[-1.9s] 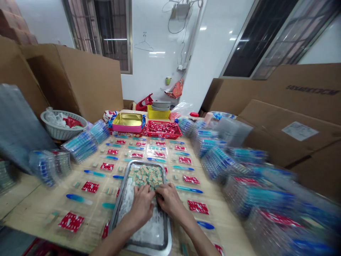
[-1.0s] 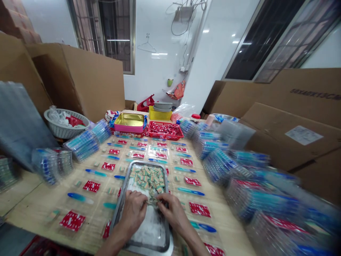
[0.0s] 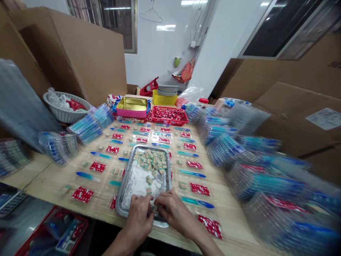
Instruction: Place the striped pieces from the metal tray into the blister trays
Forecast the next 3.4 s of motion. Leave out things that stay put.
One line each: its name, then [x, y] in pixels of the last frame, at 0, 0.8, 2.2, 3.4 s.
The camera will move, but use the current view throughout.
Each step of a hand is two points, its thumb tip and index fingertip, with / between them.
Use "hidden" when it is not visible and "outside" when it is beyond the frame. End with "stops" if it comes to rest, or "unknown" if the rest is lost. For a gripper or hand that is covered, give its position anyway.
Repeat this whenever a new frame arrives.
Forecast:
handful of tan and green striped pieces: [154, 209] [157, 212] [157, 213] [160, 206]
left hand: [149, 214]/[154, 204] [148, 210]/[153, 214] [149, 217]/[152, 216] [154, 210]/[159, 209]
right hand: [163, 208]/[155, 210] [165, 207]/[160, 208] [160, 221]/[159, 217] [168, 210]/[161, 206]

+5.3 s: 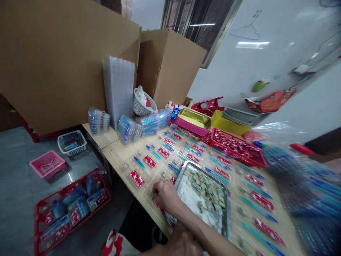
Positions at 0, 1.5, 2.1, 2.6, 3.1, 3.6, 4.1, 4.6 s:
metal tray of striped pieces: [202, 201] [204, 208] [207, 204] [193, 190] [164, 171] stops
left hand: outside/[212, 238] [175, 190]/[175, 187] [179, 187]/[176, 185] unknown
right hand: [157, 193]/[153, 195] [242, 245]/[238, 243] [243, 241]/[240, 238] [208, 216]/[206, 214] [183, 196]/[179, 188] [181, 192]/[177, 187] [180, 174]/[177, 175] [171, 169]/[165, 165]

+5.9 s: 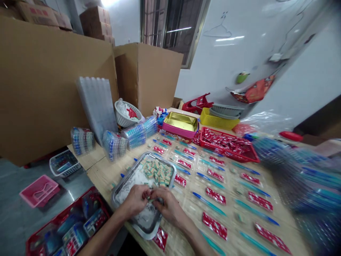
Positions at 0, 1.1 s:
handful of tan and green striped pieces: [151, 196] [147, 221]
left hand: [144, 200]/[150, 200] [141, 227]/[145, 224]
right hand: [156, 203]/[151, 202] [155, 227]/[149, 224]

